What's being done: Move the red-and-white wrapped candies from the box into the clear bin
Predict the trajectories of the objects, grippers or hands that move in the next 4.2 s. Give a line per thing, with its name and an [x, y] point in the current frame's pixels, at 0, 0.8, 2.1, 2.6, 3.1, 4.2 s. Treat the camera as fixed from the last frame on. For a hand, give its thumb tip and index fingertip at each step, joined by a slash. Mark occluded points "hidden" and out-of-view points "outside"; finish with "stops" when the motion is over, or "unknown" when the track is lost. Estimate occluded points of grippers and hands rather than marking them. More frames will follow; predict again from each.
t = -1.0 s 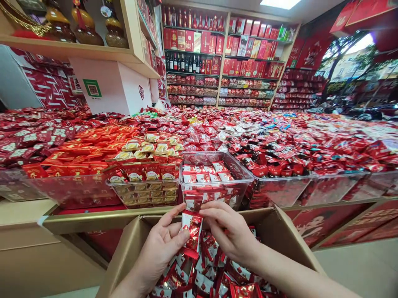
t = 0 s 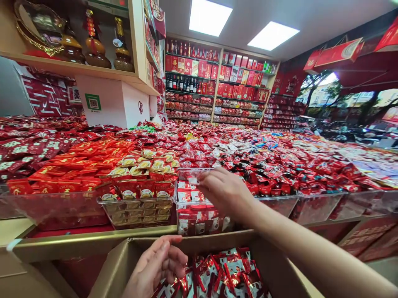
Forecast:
red-and-white wrapped candy: hidden hidden hidden [198, 262] [198, 266] [190, 220]
left hand: [170, 241]/[181, 241] [192, 271]/[195, 274] [198, 280]/[197, 278] [194, 255]/[196, 253] [190, 252]/[193, 236] unknown
right hand: [201, 191]/[203, 192] [209, 189]/[207, 186] outside/[208, 290] [210, 258]/[211, 262] [216, 263]/[204, 261] [204, 231]/[201, 225]

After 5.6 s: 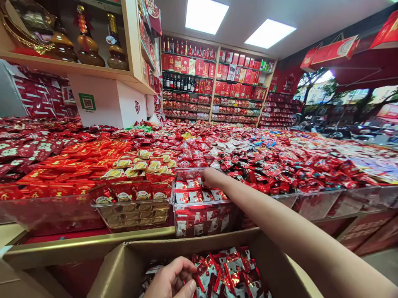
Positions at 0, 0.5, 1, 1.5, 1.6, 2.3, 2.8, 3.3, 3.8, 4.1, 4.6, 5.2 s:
red-and-white wrapped candy: hidden hidden hidden [207, 256] [207, 254] [206, 272] [196, 267] [189, 174] [180, 184] hidden hidden hidden
right hand: [207, 184]/[204, 182] [200, 181]/[199, 182] [220, 281]/[219, 283] [215, 260]/[216, 260] [215, 255]/[217, 255] [210, 262]/[213, 275] [208, 297]/[209, 277] [196, 179]/[197, 179] [182, 188]/[184, 186] [185, 185]/[183, 186] [191, 173]/[184, 173] [210, 289]/[200, 270]

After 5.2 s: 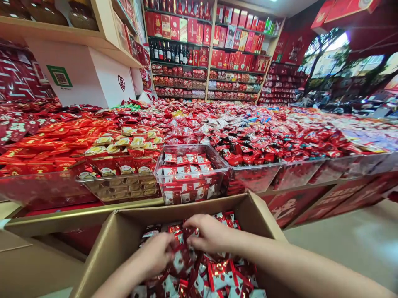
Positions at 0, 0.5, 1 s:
left hand: [181, 244]/[179, 245] [176, 221]/[176, 222] [179, 223]/[179, 226]
right hand: [191, 244]/[184, 231] [184, 234]/[182, 235] [181, 232]/[182, 241]

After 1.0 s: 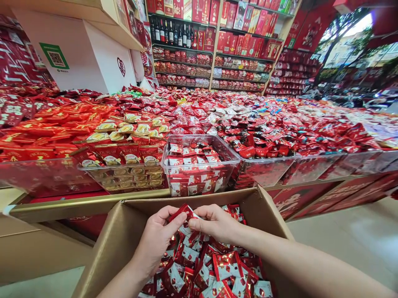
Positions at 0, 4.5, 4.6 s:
right hand: [190, 224]/[190, 232] [183, 209]/[192, 205] [180, 213]/[192, 208]

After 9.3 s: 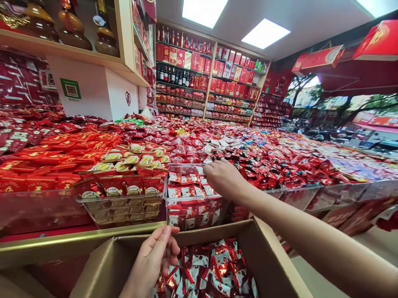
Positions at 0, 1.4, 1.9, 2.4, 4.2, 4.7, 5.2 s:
right hand: [208, 175]/[207, 177] outside/[208, 295] [206, 278]/[203, 274] [211, 265]/[205, 248] [186, 188]/[190, 182] [186, 190]/[189, 190] outside/[197, 273]

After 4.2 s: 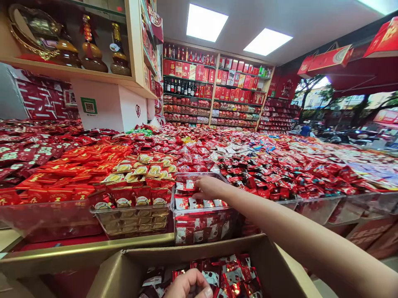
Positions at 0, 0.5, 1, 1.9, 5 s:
right hand: [194, 197]/[198, 191] [194, 201]/[197, 201] outside/[208, 292] [219, 250]/[220, 249] outside

